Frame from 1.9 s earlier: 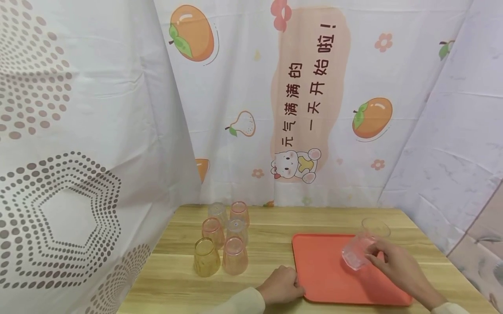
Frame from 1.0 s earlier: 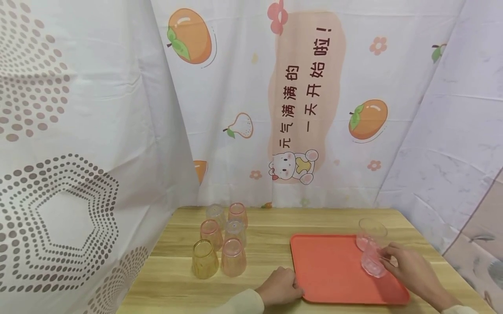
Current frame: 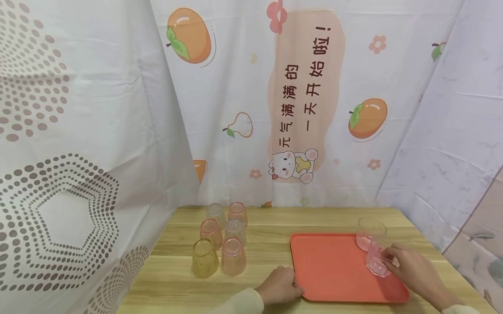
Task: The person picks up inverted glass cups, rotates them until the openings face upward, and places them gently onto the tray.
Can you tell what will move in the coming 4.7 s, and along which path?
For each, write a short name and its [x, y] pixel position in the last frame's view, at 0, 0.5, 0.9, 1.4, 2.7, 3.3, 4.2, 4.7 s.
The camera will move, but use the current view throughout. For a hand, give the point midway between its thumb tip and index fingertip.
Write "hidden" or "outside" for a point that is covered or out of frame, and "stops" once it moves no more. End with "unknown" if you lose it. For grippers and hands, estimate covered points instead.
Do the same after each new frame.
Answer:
left hand: [296, 297] [295, 297] [294, 297] [295, 296] [295, 297] [295, 298] [259, 251] [238, 247]
right hand: [384, 266] [377, 258] [356, 261] [336, 279] [311, 307] stops

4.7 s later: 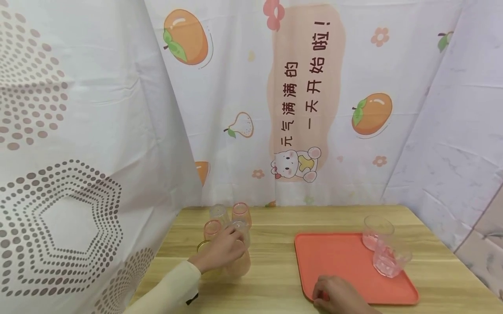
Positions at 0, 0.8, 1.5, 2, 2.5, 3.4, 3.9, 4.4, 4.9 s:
pink glass cup: [239, 264] [238, 260] [238, 260] [238, 260] [242, 260] [250, 262] [255, 263] [263, 264] [269, 264]
left hand: [241, 248] [240, 251] [240, 252] [239, 253] [242, 253] [250, 256] [256, 256] [263, 257] [270, 255]

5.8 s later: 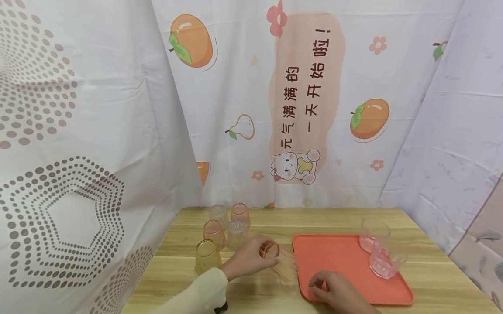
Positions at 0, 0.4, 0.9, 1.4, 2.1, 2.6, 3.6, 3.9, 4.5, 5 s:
pink glass cup: [279, 262] [284, 262] [288, 263] [292, 264] [301, 262] [311, 256] [323, 244] [327, 242] [332, 240] [337, 237]
left hand: [278, 256] [281, 259] [283, 260] [285, 261] [287, 264] [285, 283] [295, 294] [297, 296] stops
right hand: [309, 295] [308, 281] [307, 274] [309, 272] [314, 264] [322, 258] [333, 248] [336, 246] [341, 243] [344, 242]

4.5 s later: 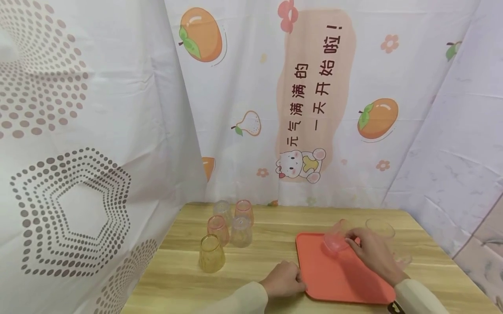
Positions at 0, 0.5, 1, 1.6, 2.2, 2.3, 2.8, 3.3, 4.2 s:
pink glass cup: [337, 239] [342, 237] [346, 235] [350, 234] [351, 234] stops
right hand: [346, 242] [348, 241] [349, 240] [350, 240] [351, 240] [350, 240] [348, 239] [336, 258] [319, 294]

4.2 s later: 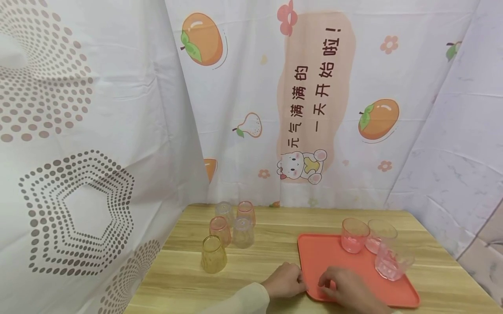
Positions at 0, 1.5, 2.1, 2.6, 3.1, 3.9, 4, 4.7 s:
left hand: [300, 294] [272, 256] [236, 245] [223, 248] [217, 247] stops
right hand: [319, 295] [315, 306] stops

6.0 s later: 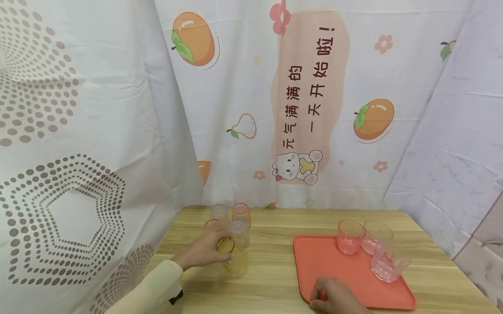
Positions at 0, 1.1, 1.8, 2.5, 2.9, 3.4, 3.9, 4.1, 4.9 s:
yellow glass cup: [233, 257] [250, 259] [257, 258] [264, 260] [268, 261] [275, 263] [277, 263] [279, 264] [285, 265]
left hand: [231, 250] [248, 253] [254, 251] [260, 254] [266, 255] [270, 256] [270, 258] [271, 261] [275, 267]
right hand: [312, 310] [311, 310] [311, 310] [308, 298] [303, 290] [297, 281] [296, 276] [296, 274] [299, 268]

